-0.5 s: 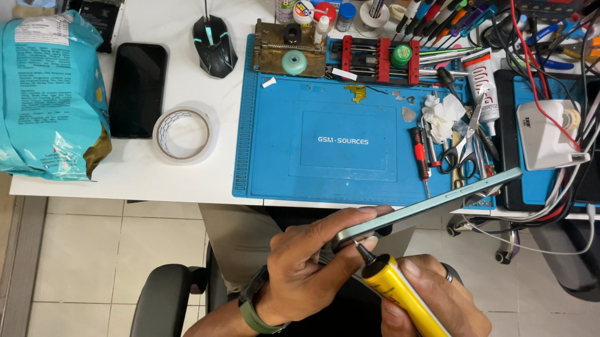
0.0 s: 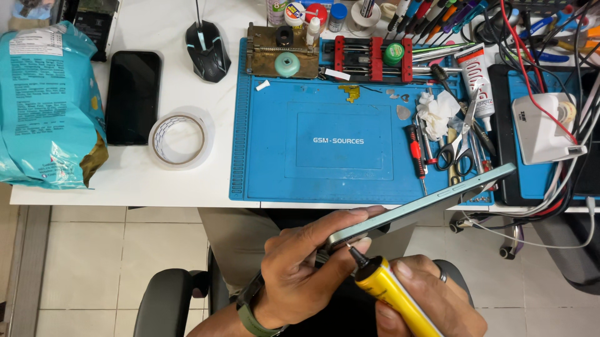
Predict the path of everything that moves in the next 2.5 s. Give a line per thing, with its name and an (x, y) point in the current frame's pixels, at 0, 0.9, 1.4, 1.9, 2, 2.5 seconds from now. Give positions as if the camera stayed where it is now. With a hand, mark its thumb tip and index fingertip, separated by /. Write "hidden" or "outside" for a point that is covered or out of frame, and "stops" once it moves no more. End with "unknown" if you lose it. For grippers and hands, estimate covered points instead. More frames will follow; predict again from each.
yellow glue tube with black nozzle: (397, 298) (415, 294) (418, 295) (431, 291) (418, 292) (425, 291)
left hand: (362, 247)/(362, 218) (364, 250)/(358, 220) (364, 251)/(355, 222) (364, 252)/(352, 222) stops
right hand: (385, 299)/(398, 263) (403, 291)/(417, 260) (409, 292)/(422, 259) (420, 289)/(433, 256) (409, 290)/(422, 257) (419, 288)/(433, 256)

